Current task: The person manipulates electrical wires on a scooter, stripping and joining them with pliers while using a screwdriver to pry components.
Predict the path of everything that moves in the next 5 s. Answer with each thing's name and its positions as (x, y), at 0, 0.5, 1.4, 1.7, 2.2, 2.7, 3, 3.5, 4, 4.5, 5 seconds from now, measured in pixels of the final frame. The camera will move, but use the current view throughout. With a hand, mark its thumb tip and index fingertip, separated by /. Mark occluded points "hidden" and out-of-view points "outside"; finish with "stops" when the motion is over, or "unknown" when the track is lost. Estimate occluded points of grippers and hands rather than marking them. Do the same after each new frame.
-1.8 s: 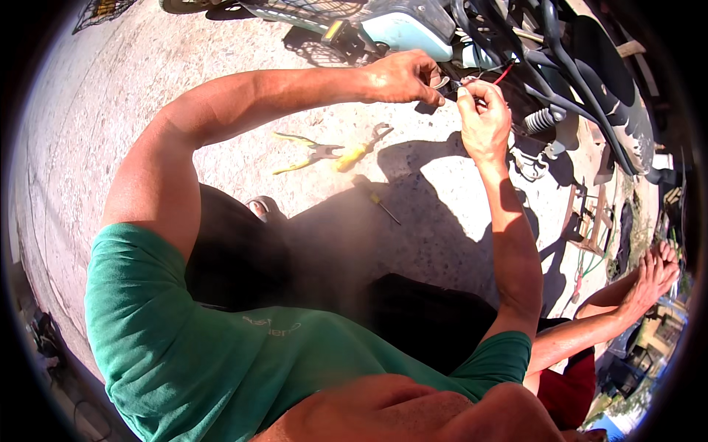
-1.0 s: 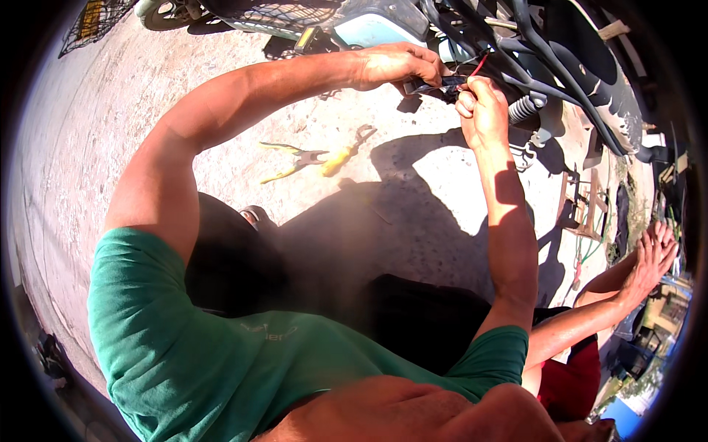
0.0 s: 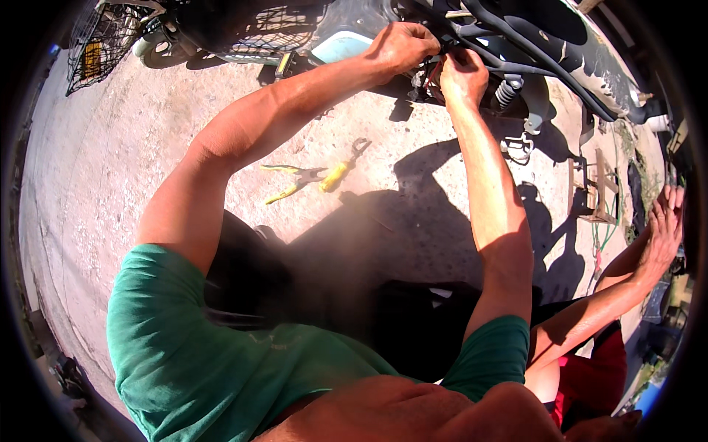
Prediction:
red and black wires with black plug: (438, 73) (461, 92) (457, 91) (456, 92) (458, 100) (455, 97) (455, 98) (448, 95) (440, 91) (439, 97) (420, 94)
left hand: (437, 49)/(435, 53) (440, 53)/(437, 45) (444, 57)/(439, 60) (444, 61)/(442, 63) (446, 55)/(443, 60) (445, 55)/(443, 59) (444, 55)/(442, 58) (464, 42)/(461, 45) (458, 63)/(457, 50) (457, 61)/(445, 63) (443, 42)/(429, 46)
right hand: (446, 50)/(451, 50) (460, 57)/(459, 57) (469, 57)/(461, 59) (465, 58)/(458, 61) (458, 60)/(456, 52) (457, 60)/(460, 53) (453, 52)/(451, 54) (447, 58)/(450, 57) (453, 60)/(450, 64) (452, 62)/(449, 67) (454, 58)/(444, 62)

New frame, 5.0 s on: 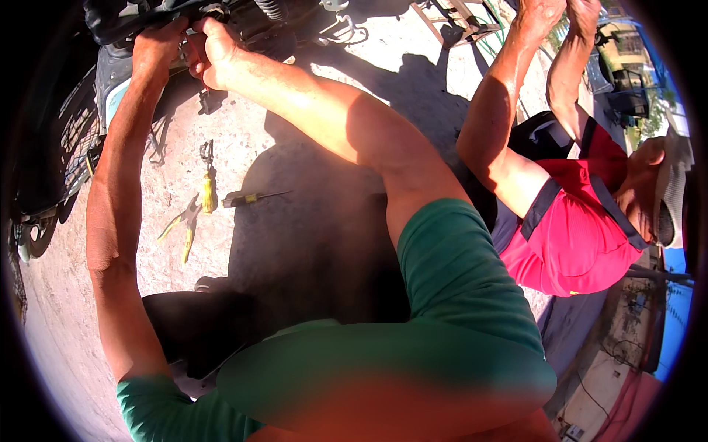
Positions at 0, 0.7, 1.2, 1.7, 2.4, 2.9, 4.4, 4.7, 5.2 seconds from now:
red and black wires with black plug: (199, 75) (233, 61) (229, 47) (232, 36) (229, 46) (213, 59) (208, 61) (213, 58) (216, 58)
left hand: (183, 19)/(180, 31) (189, 16)/(192, 22) (195, 31)/(192, 21) (189, 38)/(176, 31) (179, 29)/(168, 27) (187, 35)/(186, 17) (199, 35)/(210, 37) (202, 35)/(211, 33) (190, 43)/(186, 42)
right hand: (196, 23)/(190, 35) (208, 17)/(199, 26) (204, 9)/(204, 18) (206, 9)/(206, 18) (198, 22)/(200, 23) (197, 21)/(197, 21) (194, 17)/(187, 23) (198, 15)/(190, 23) (203, 14)/(195, 21)

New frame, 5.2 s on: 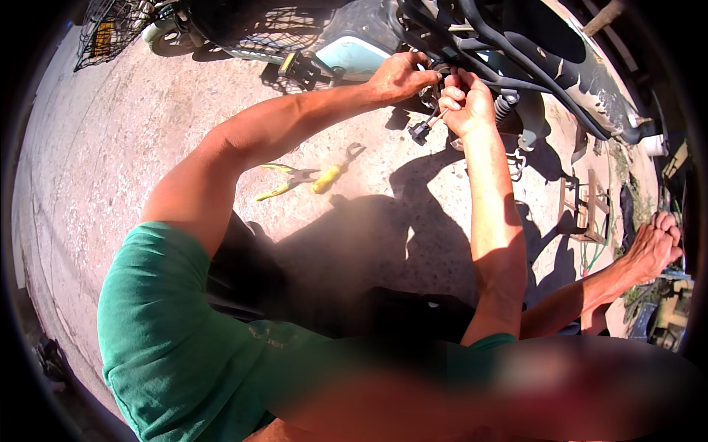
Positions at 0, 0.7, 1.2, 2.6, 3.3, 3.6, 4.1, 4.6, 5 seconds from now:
red and black wires with black plug: (440, 108) (451, 105) (432, 102) (430, 109) (409, 92) (434, 111) (438, 110) (440, 113) (454, 110)
left hand: (437, 79)/(431, 73) (435, 54)/(428, 42) (459, 77)/(462, 62) (439, 73)/(443, 75) (426, 61)/(431, 73) (450, 82)/(443, 87) (453, 79)/(450, 85) (448, 77)/(453, 82) (454, 81)/(462, 89)
right hand: (462, 70)/(455, 70) (456, 67)/(455, 66) (451, 67)/(451, 62) (459, 65)/(449, 67) (446, 56)/(436, 55) (457, 64)/(447, 65) (462, 66)/(453, 68) (452, 72)/(448, 76) (468, 69)/(464, 73)

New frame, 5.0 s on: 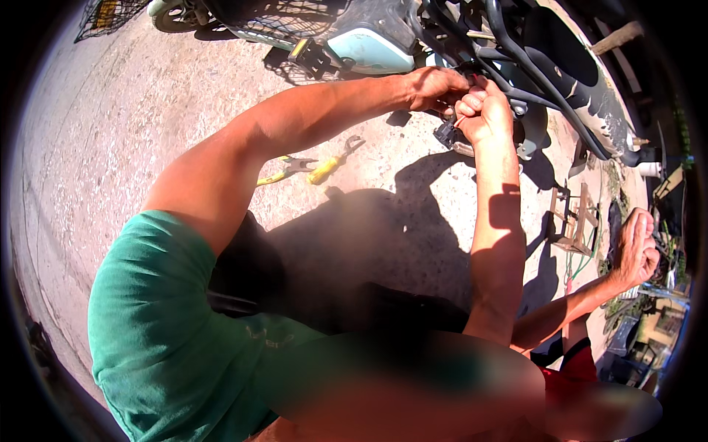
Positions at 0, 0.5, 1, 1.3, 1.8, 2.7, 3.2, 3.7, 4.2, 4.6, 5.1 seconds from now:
red and black wires with black plug: (461, 114) (464, 120) (474, 106) (470, 112) (458, 116) (456, 108) (443, 112) (445, 116) (459, 117) (455, 110) (453, 113)
left hand: (464, 84)/(471, 94) (463, 79)/(463, 86) (455, 68)/(447, 57) (456, 70)/(451, 55) (452, 66)/(447, 49) (457, 66)/(456, 51) (483, 88)/(487, 77) (484, 96)/(482, 87) (484, 90)/(483, 77) (479, 85)/(482, 75) (460, 73)/(453, 59)
right hand: (481, 75)/(477, 79) (482, 78)/(474, 82) (479, 73)/(470, 75) (472, 70)/(468, 74) (470, 68)/(467, 70) (462, 66)/(460, 68) (483, 77)/(472, 64) (472, 77)/(469, 72) (471, 94)/(472, 79) (469, 90)/(471, 80) (473, 81)/(465, 79)

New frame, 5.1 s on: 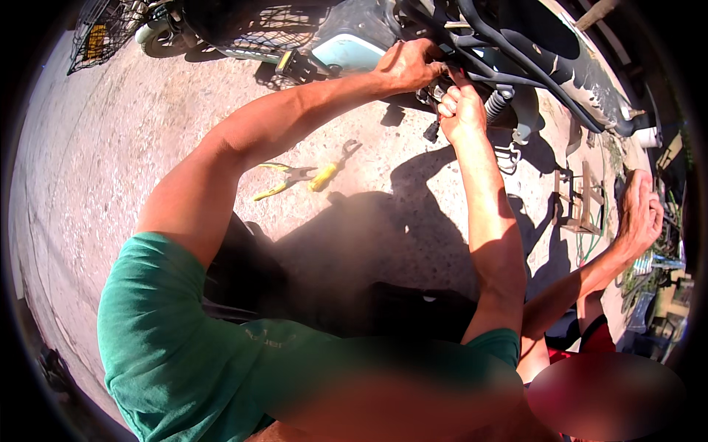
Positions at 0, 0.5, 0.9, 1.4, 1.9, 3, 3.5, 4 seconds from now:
red and black wires with black plug: (442, 106) (458, 112) (452, 103) (456, 105) (448, 92) (449, 103) (443, 104) (430, 107)
left hand: (444, 66)/(437, 54) (440, 70)/(434, 57) (436, 69)/(433, 52) (429, 67)/(433, 50) (430, 63)/(428, 48) (418, 53)/(424, 41) (440, 59)/(447, 46) (474, 89)/(479, 77)
right hand: (458, 73)/(451, 71) (463, 71)/(457, 77) (456, 61)/(454, 63) (456, 59)/(454, 64) (451, 56)/(450, 62) (454, 60)/(451, 62) (449, 60)/(451, 63) (461, 65)/(452, 61)

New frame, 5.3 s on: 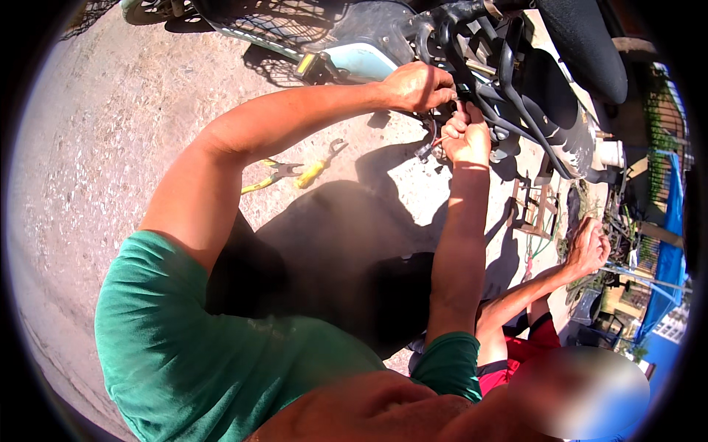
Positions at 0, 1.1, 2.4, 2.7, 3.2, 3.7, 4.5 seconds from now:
left hand: (450, 95)/(449, 90) (447, 94)/(443, 81) (462, 107)/(469, 101) (445, 101)/(445, 94) (443, 102)/(444, 97) (446, 109)/(446, 97) (447, 107)/(438, 97)

